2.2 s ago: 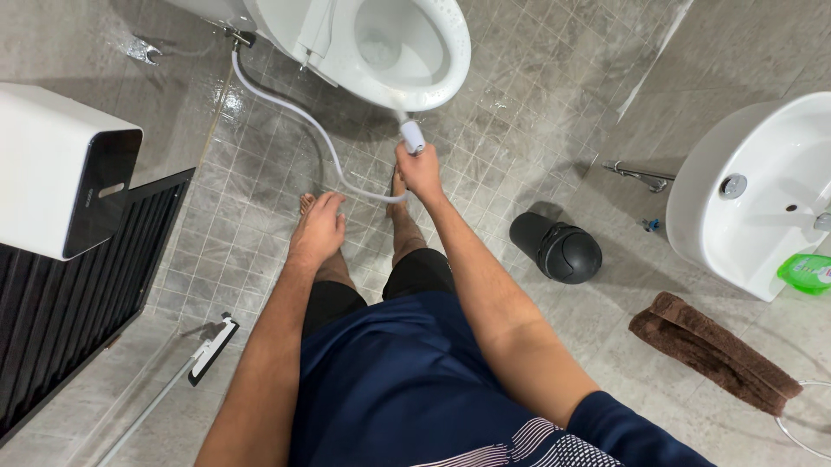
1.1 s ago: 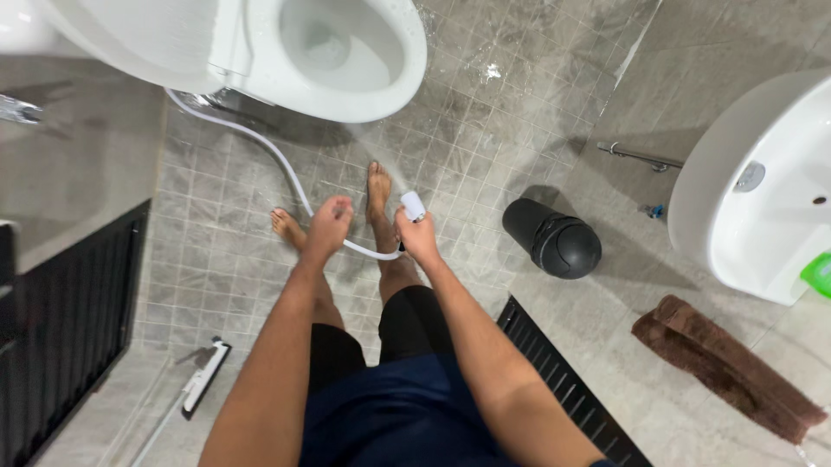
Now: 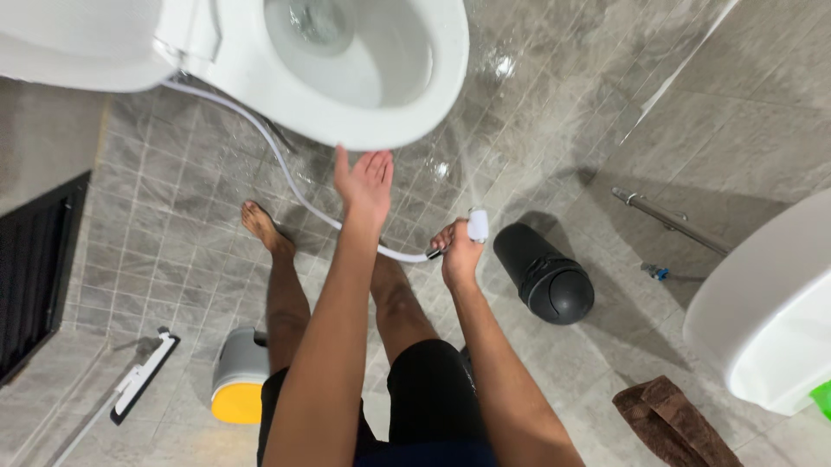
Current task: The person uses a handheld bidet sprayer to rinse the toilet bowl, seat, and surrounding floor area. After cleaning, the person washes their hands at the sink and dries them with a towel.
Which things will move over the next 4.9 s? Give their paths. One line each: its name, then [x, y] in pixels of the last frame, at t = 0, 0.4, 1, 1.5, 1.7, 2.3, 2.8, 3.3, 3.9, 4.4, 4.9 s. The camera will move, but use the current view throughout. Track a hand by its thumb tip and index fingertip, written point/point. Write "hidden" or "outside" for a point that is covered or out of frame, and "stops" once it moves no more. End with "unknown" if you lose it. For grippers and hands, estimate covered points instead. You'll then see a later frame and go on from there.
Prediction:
white handheld bidet sprayer: [475, 230] [449, 238] [432, 248] [393, 292] [373, 330] [356, 391] [363, 381] [379, 360] [376, 317] [397, 264] [439, 247]
white toilet seat: [351, 54] outside outside outside stops
left hand: [336, 146]/[378, 148] [145, 125]/[235, 113] outside [302, 274]/[302, 256] [323, 344]/[330, 323] [241, 365]/[226, 348] [274, 418]/[269, 407] [273, 432]/[269, 420] [277, 438]/[268, 424] [304, 429]/[294, 416] [330, 414]/[318, 398]
right hand: [457, 220]/[454, 233] [427, 229]/[425, 243] [409, 241]/[406, 261] [370, 290]/[369, 305] [353, 329]/[354, 340] [329, 396]/[337, 397] [344, 382]/[348, 386] [357, 364]/[360, 371] [362, 329]/[366, 332] [384, 275]/[389, 282] [415, 256]/[417, 269]

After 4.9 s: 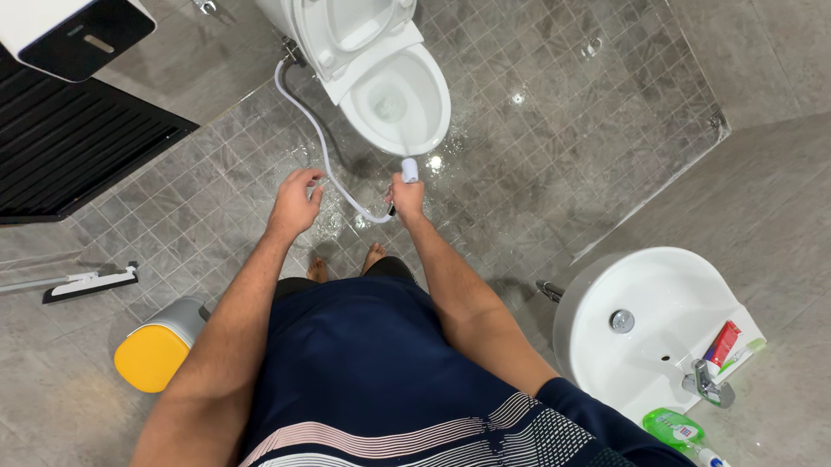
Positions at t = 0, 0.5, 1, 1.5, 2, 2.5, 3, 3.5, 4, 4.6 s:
white handheld bidet sprayer: [409, 175] [403, 149] [412, 157] [409, 173] [354, 173] [323, 145] [333, 105] [349, 146] [329, 177] [383, 205]
left hand: [320, 188]/[321, 174] [337, 181]/[338, 166] [338, 183]/[338, 168] [316, 179]/[318, 165] [262, 143]/[269, 130] [235, 137]/[243, 126] [226, 129]/[233, 117] [233, 123]/[241, 112] [263, 142]/[274, 133] [287, 147]/[300, 140]
right hand: [394, 175]/[391, 184] [396, 146]/[393, 153] [401, 156]/[399, 163] [391, 172]/[389, 181] [346, 173]/[343, 183] [313, 144]/[309, 156] [317, 103]/[311, 117] [329, 140]/[323, 152] [322, 175]/[313, 185] [371, 197]/[363, 204]

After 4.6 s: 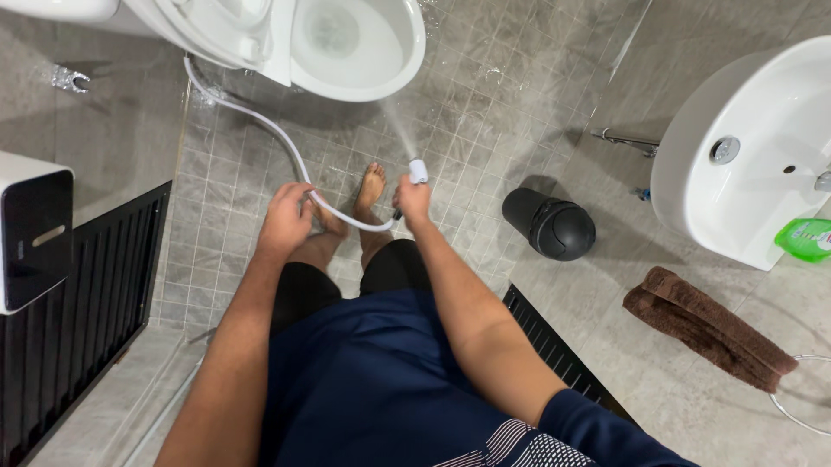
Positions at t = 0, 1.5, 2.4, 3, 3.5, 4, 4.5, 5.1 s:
white handheld bidet sprayer: [418, 175] [380, 168] [317, 212] [296, 159] [267, 144] [294, 165] [307, 164] [334, 168]
left hand: [306, 202]/[313, 185] [279, 200]/[283, 183] [250, 279]/[243, 266] [262, 253]/[252, 242] [248, 257]/[238, 247] [249, 252]/[240, 241] [260, 243]/[246, 229] [280, 242]/[270, 226]
right hand: [402, 175]/[399, 187] [360, 173]/[361, 182] [308, 221]/[317, 222] [295, 170]/[307, 173] [269, 158]/[278, 167] [291, 177]/[302, 179] [306, 177]/[317, 184] [330, 180]/[336, 187]

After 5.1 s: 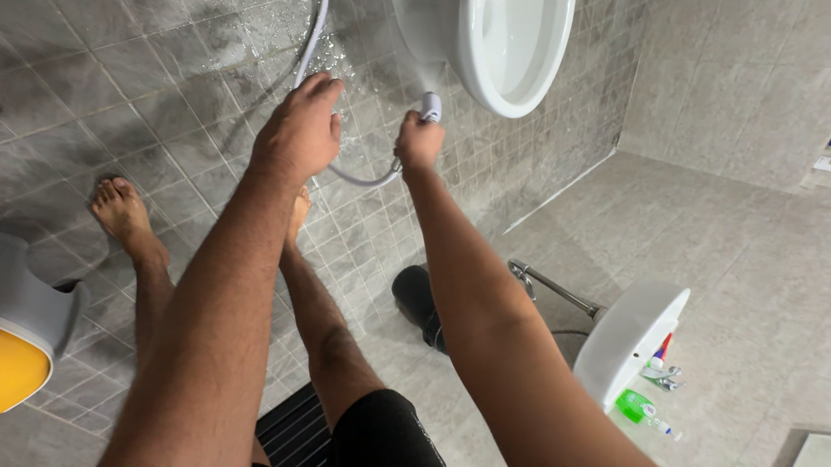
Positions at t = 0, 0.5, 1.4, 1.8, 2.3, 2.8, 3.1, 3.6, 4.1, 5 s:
white handheld bidet sprayer: [430, 112] [436, 134] [460, 223] [469, 251] [462, 238] [464, 234] [472, 230] [501, 212] [550, 154] [530, 109]
left hand: [335, 120]/[337, 85] [341, 125]/[343, 92] [427, 179]/[437, 161] [464, 203]/[468, 194] [485, 207]/[484, 197] [484, 205]/[480, 196] [488, 204]/[483, 193] [520, 181]/[512, 175] [556, 119]/[549, 115] [567, 92]/[558, 89]
right hand: [404, 116]/[401, 130] [420, 132]/[415, 144] [446, 212]/[444, 220] [462, 240]/[458, 246] [459, 226]/[457, 233] [460, 224]/[459, 231] [467, 225]/[465, 232] [496, 205]/[495, 212] [544, 150]/[544, 159] [530, 108]/[527, 115]

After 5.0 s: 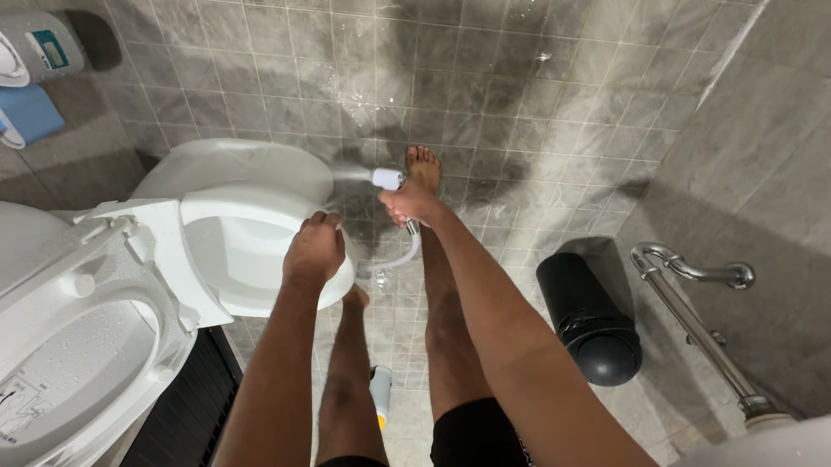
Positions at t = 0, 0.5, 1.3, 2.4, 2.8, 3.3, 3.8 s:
white handheld bidet sprayer: [390, 180] [356, 167] [279, 141] [258, 155] [294, 143] [357, 163] [408, 200]
left hand: [338, 235]/[339, 222] [326, 222]/[329, 210] [293, 213]/[291, 203] [266, 216]/[264, 206] [266, 221]/[264, 210] [280, 227]/[278, 217] [336, 263]/[337, 252]
right hand: [380, 197]/[389, 201] [353, 183]/[363, 189] [283, 153]/[290, 151] [258, 171]/[265, 174] [292, 161]/[302, 160] [354, 181]/[361, 176] [399, 211]/[400, 216]

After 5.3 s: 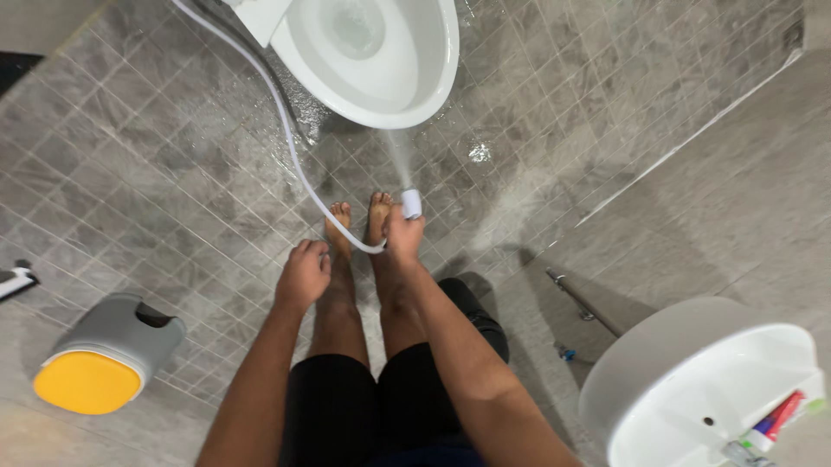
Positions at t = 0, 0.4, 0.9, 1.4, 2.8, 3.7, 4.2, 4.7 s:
white handheld bidet sprayer: [410, 208] [385, 212] [297, 161] [283, 153] [241, 200] [141, 197] [327, 171] [207, 39]
left hand: [326, 258]/[326, 250] [317, 263]/[315, 255] [230, 286]/[227, 275] [142, 258]/[135, 244] [106, 246]/[104, 229] outside [21, 264]/[31, 237] [13, 211]/[18, 184]
right hand: [396, 205]/[389, 218] [368, 213]/[367, 216] [285, 169]/[296, 175] [271, 163]/[275, 176] [222, 199]/[233, 211] [101, 188]/[114, 216] [299, 163]/[288, 187] [169, 17]/[187, 57]

